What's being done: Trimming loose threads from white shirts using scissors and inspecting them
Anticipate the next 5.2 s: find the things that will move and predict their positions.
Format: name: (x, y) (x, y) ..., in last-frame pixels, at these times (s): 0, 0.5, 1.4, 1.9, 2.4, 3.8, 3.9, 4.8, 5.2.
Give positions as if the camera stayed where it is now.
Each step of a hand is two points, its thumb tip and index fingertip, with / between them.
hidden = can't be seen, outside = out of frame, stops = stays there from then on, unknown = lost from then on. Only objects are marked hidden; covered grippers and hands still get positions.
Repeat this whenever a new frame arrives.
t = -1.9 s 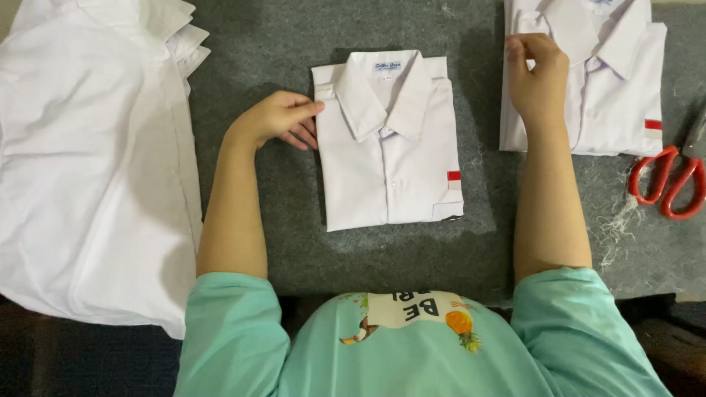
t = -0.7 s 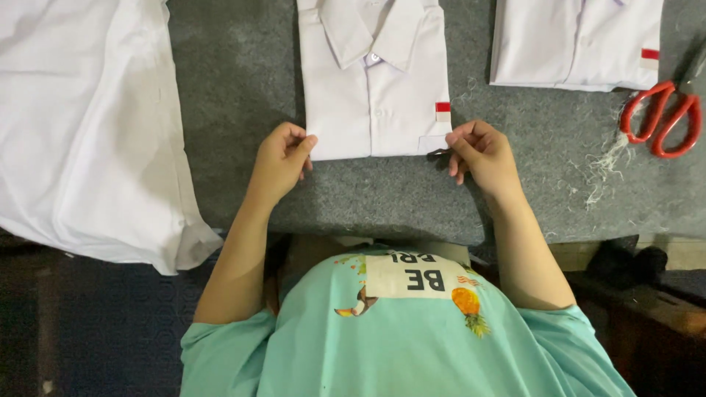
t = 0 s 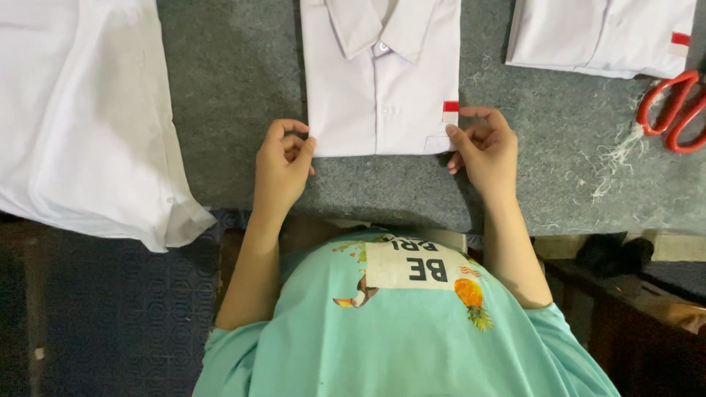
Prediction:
folded white shirt: (383, 66) (381, 89) (383, 95) (381, 95) (381, 95) (382, 82) (382, 81) (377, 79) (377, 79)
left hand: (310, 142)/(305, 133) (327, 144)/(318, 128) (437, 170)/(434, 132) (390, 142)/(387, 119) (355, 131)/(341, 103) (310, 10)/(316, 9) (312, 13)/(317, 19) (327, 5)/outside (388, 63)/(378, 53)
right hand: (453, 129)/(463, 113) (482, 144)/(481, 137) (453, 150)/(454, 152) (444, 166)/(446, 158) (439, 149)/(440, 153) (459, 14)/(454, 6) (455, 13)/(450, 6) (441, 47)/(431, 53) (404, 108)/(402, 106)

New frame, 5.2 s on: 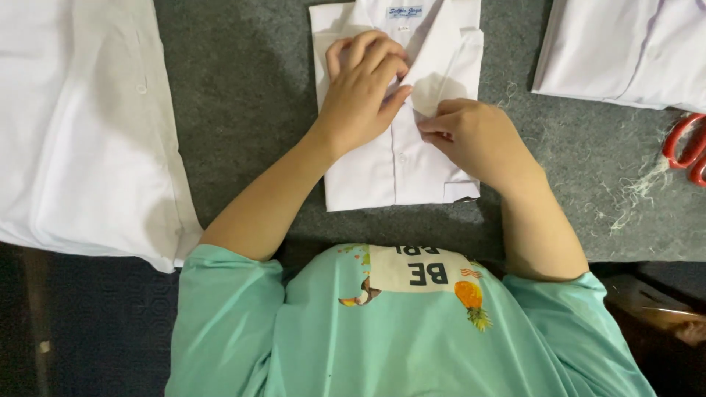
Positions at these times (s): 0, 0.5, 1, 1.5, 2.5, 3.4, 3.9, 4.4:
left hand: (410, 89)/(401, 80) (412, 83)/(405, 79) (412, 83)/(398, 84) (352, 39)/(347, 32) (382, 84)/(367, 20) (402, 99)/(399, 86) (325, 44)/(324, 39) (318, 30)/(316, 32)
right hand: (425, 136)/(422, 132) (537, 88)/(516, 83) (437, 155)/(441, 167) (526, 90)/(523, 100) (470, 117)/(461, 121) (395, 186)/(405, 183) (485, 49)/(480, 31) (479, 32)/(481, 33)

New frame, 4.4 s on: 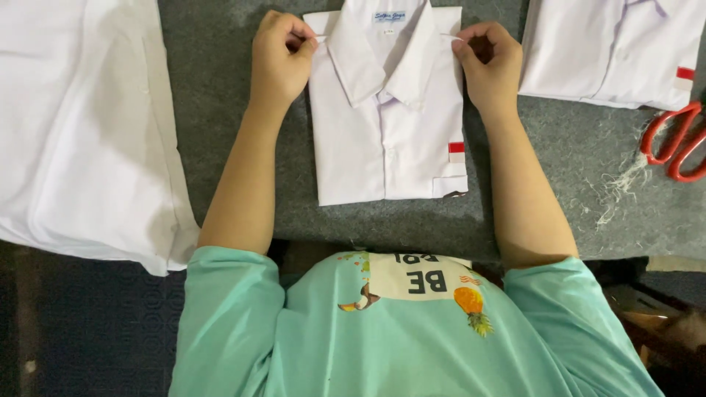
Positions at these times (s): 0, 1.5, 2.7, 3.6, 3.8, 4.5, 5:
folded white shirt: (387, 105) (582, 53) (648, 2) (643, 2) (627, 10) (662, 6) (610, 19)
left hand: (311, 38)/(310, 39) outside (570, 27)/(539, 38) (538, 63)/(522, 68) (525, 86)/(507, 91) (573, 12)/(546, 18) outside
right hand: (460, 40)/(462, 40) (685, 25)/(680, 9) outside (689, 95)/(692, 96) (678, 101)/(678, 106) outside outside

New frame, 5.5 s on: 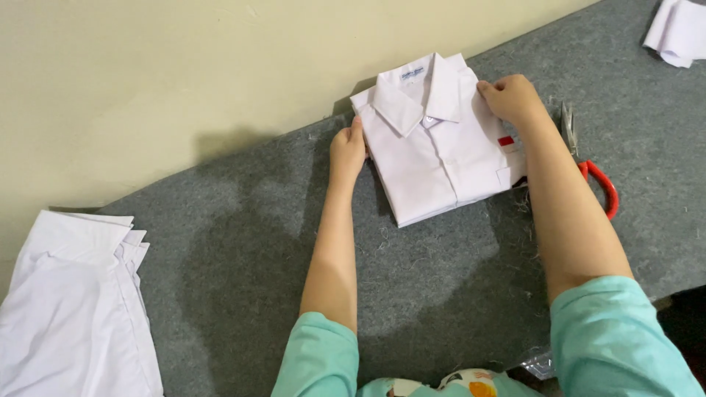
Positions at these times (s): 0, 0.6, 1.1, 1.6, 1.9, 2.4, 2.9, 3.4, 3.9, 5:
unfolded white shirt: (75, 325) (75, 325) (75, 325) (75, 325) (75, 325) (75, 325) (75, 325) (75, 325) (75, 325) (223, 340)
left hand: (358, 118)/(366, 144) (360, 121)/(361, 120) (362, 122)/(361, 122) (367, 109)/(367, 114) (364, 109)/(365, 113) (443, 153)/(427, 117) (470, 208)/(472, 172) (387, 304)/(381, 254) outside outside
right hand: (480, 84)/(498, 109) (476, 85)/(486, 111) (473, 82)/(481, 87) (467, 76)/(465, 82) (473, 73)/(470, 81) (434, 142)/(437, 113) (470, 171)/(476, 139) (397, 203)/(423, 163) (113, 393)/(100, 342) (219, 364)/(233, 334)

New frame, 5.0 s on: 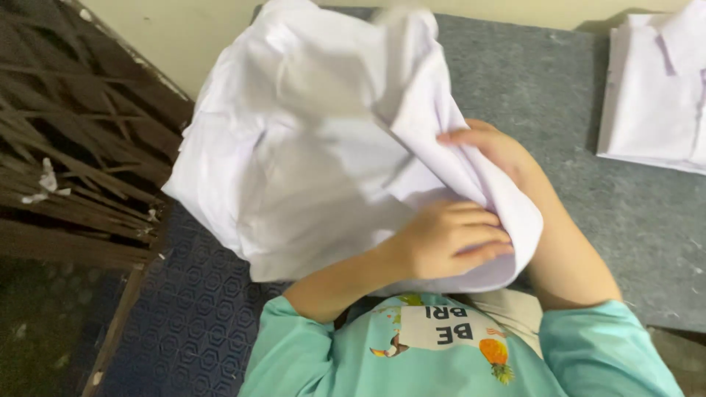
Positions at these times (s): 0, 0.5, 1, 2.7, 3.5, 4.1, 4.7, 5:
unfolded white shirt: (370, 160) (514, 209) (576, 91) (436, 186) (474, 194) (455, 175) (460, 177) (448, 154)
left hand: (505, 249)/(507, 242) (548, 159)/(533, 177) (580, 32)/(593, 26) (264, 255)/(263, 250) (390, 132)/(366, 127) (286, 115)/(270, 97) (318, 174)/(317, 178) (285, 121)/(290, 118)
right hand: (435, 143)/(434, 137) (683, 162)/(653, 137) (468, 9)/outside (676, 269)/(654, 271) unknown

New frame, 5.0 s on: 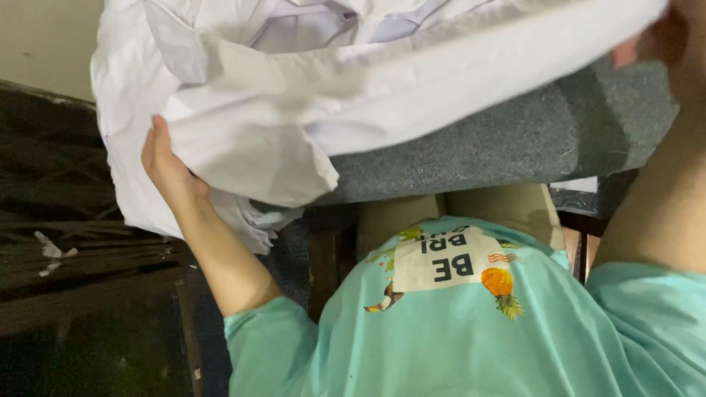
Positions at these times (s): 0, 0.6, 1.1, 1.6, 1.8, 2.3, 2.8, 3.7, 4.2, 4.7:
unfolded white shirt: (370, 66) (386, 89) (364, 124) (367, 133) (367, 133) (376, 137) (379, 136) (379, 128) stops
left hand: (156, 115)/(170, 107) (216, 188)/(202, 186) (228, 209)/(236, 233) (263, 234)/(246, 225) (355, 242)/(352, 232) (372, 193)/(343, 152) (404, 205)/(385, 179) (573, 176)/(588, 118) (572, 173)/(591, 119) (591, 179)/(593, 117)

